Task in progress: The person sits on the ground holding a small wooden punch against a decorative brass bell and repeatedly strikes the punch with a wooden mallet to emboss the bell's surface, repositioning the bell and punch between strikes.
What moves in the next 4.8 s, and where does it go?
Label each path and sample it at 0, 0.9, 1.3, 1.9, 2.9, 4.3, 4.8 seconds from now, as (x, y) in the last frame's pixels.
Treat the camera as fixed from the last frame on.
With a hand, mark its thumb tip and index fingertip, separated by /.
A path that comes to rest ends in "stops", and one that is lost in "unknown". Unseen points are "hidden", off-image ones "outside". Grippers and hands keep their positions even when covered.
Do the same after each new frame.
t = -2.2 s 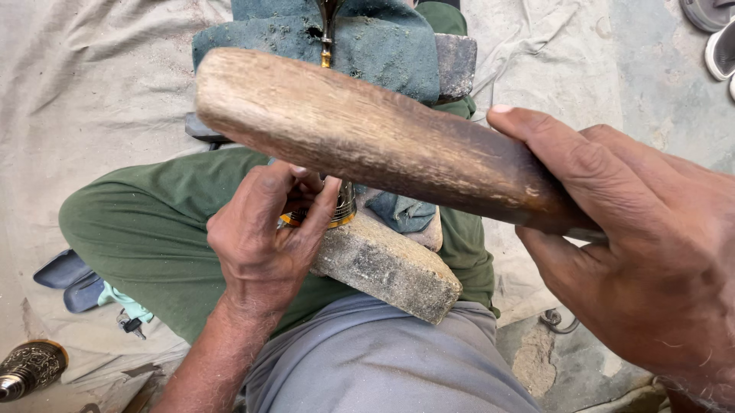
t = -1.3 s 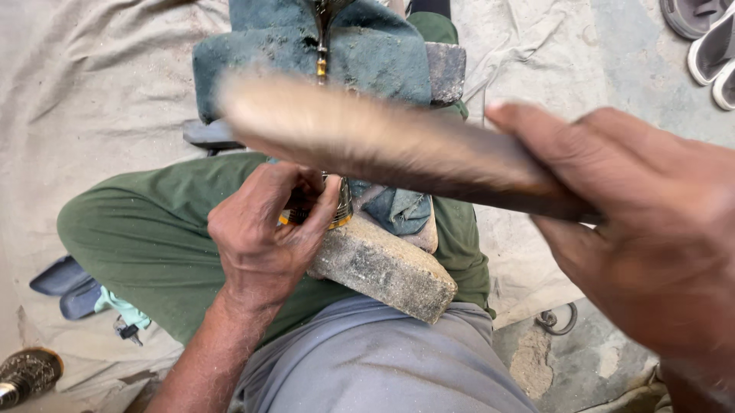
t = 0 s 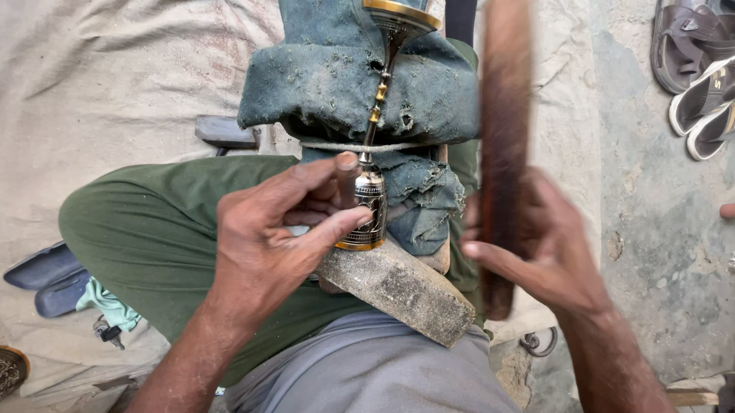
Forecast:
wooden mallet stick: (503, 155) (605, 193) (606, 207) (603, 242) (653, 288) (653, 313) outside
small wooden-handled punch: (346, 178) (418, 195) (425, 201) (435, 208) (440, 223) (422, 230) (427, 227)
left hand: (357, 217)/(348, 157) (402, 228)/(421, 179) (410, 232)/(435, 179) (417, 240)/(458, 192) (409, 239)/(458, 208) (405, 247)/(448, 222) (403, 245)/(449, 217)
right hand: (469, 242)/(489, 193) (585, 281)/(623, 245) (583, 285)/(628, 265) (584, 302)/(619, 284) (580, 319)/(609, 299) (561, 317)/(592, 314) (578, 319)/(607, 309)

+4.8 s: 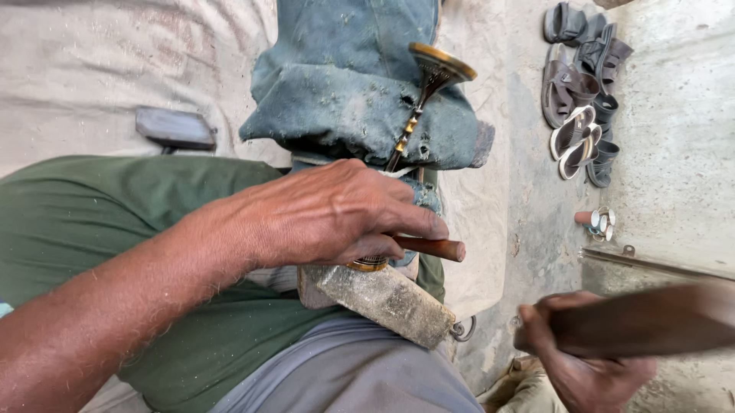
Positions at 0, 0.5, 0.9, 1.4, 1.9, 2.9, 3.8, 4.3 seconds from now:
wooden mallet stick: (637, 322) (503, 293) (587, 315) (599, 318) (524, 287) (533, 226) (372, 185) (377, 190)
small wooden-handled punch: (425, 245) (418, 251) (421, 249) (418, 249) (421, 245) (401, 224) (320, 240) (349, 250)
long-stemmed decorative brass bell: (394, 159) (394, 159) (394, 159) (394, 159) (394, 159) (394, 159) (368, 214) (377, 203)
left hand: (402, 261)/(446, 237) (396, 263)/(440, 247) (395, 260)/(444, 247) (396, 257)/(448, 247) (402, 250)/(447, 241) (385, 250)/(425, 214) (316, 249)/(321, 222) (327, 257)/(345, 234)
right hand: (519, 312)/(536, 302) (492, 322)/(510, 306) (507, 310)/(532, 300) (503, 308)/(533, 292) (490, 310)/(510, 292) (531, 250)/(545, 232) (400, 258)/(385, 217) (391, 259)/(378, 221)

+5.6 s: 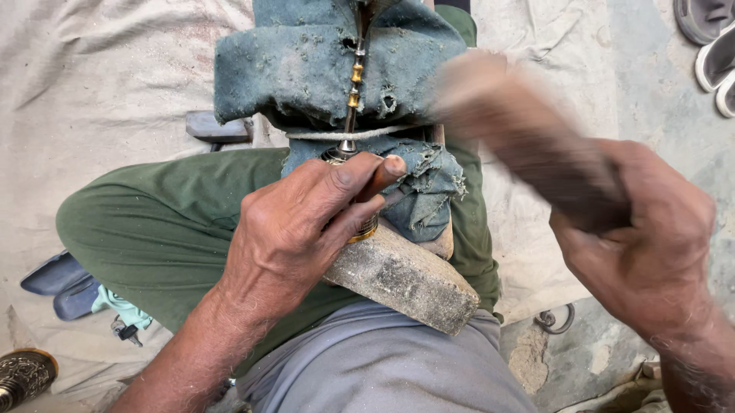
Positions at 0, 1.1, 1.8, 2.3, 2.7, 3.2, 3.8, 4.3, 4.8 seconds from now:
wooden mallet stick: (534, 143) (614, 148) (514, 196) (546, 192) (524, 202) (627, 208) (617, 229) (661, 196) (659, 151)
small wooden-handled punch: (379, 180) (394, 181) (404, 186) (403, 193) (404, 197) (405, 203) (406, 208) (384, 179) (383, 179)
left hand: (378, 203)/(374, 157) (382, 209)/(400, 160) (384, 220)/(411, 175) (382, 223)/(413, 180) (383, 225)/(425, 186) (382, 227)/(420, 189) (381, 230)/(426, 198) (377, 213)/(404, 169) (375, 212)/(390, 158)
right hand: (554, 196)/(568, 147) (543, 207)/(558, 183) (538, 215)/(552, 198) (539, 220)/(551, 201) (534, 220)/(552, 206) (536, 220)/(552, 202) (538, 216)/(552, 197) (530, 227)/(552, 206) (551, 192)/(568, 171)

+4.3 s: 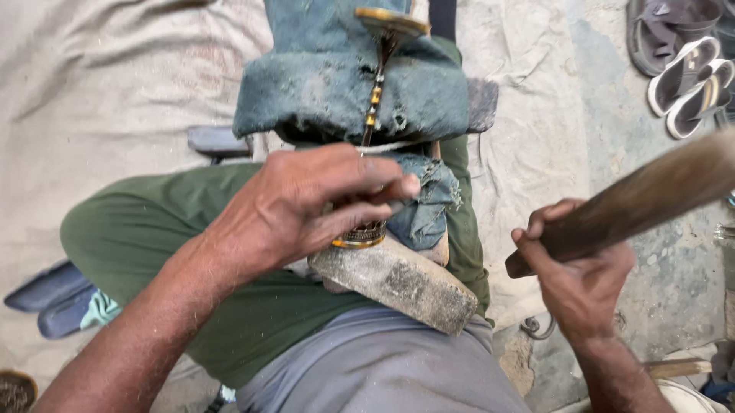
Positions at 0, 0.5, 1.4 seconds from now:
wooden mallet stick: (629, 206) (627, 166) (396, 205)
small wooden-handled punch: (390, 190) (389, 191) (304, 178)
long-stemmed decorative brass bell: (366, 138) (366, 138) (344, 202)
left hand: (382, 223)/(409, 182) (381, 222)/(396, 171) (314, 207)/(315, 163)
right hand: (517, 236)/(536, 216) (536, 203)/(551, 184) (432, 261)/(423, 237)

